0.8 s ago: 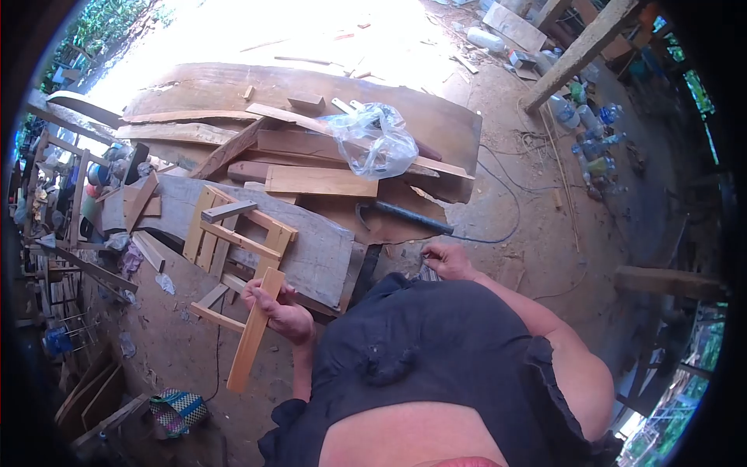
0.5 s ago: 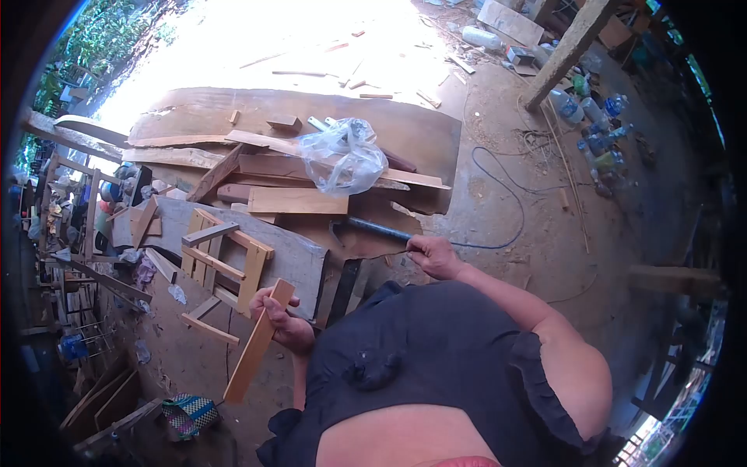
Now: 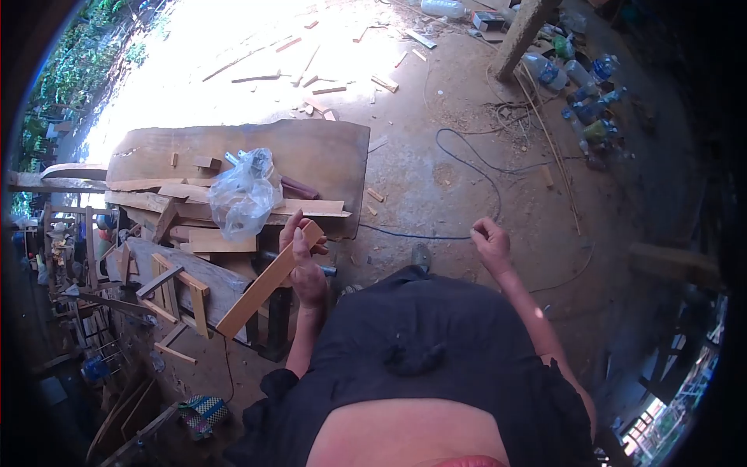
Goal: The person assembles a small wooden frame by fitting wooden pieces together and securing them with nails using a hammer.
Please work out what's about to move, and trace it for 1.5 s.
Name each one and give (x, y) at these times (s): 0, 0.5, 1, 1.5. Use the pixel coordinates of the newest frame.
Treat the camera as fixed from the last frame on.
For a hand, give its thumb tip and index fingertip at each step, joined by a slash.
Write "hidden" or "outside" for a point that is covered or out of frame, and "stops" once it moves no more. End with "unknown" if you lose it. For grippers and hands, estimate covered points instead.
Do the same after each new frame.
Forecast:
flat light-brown wooden slat: (270, 279) (328, 184) (327, 81) (307, 73)
left hand: (294, 234)/(301, 216) (387, 157)/(393, 158) (366, 60)/(370, 67) (335, 46)/(340, 50)
right hand: (475, 232)/(476, 232) (450, 166)/(445, 157) (378, 63)/(360, 50) (356, 39)/(348, 40)

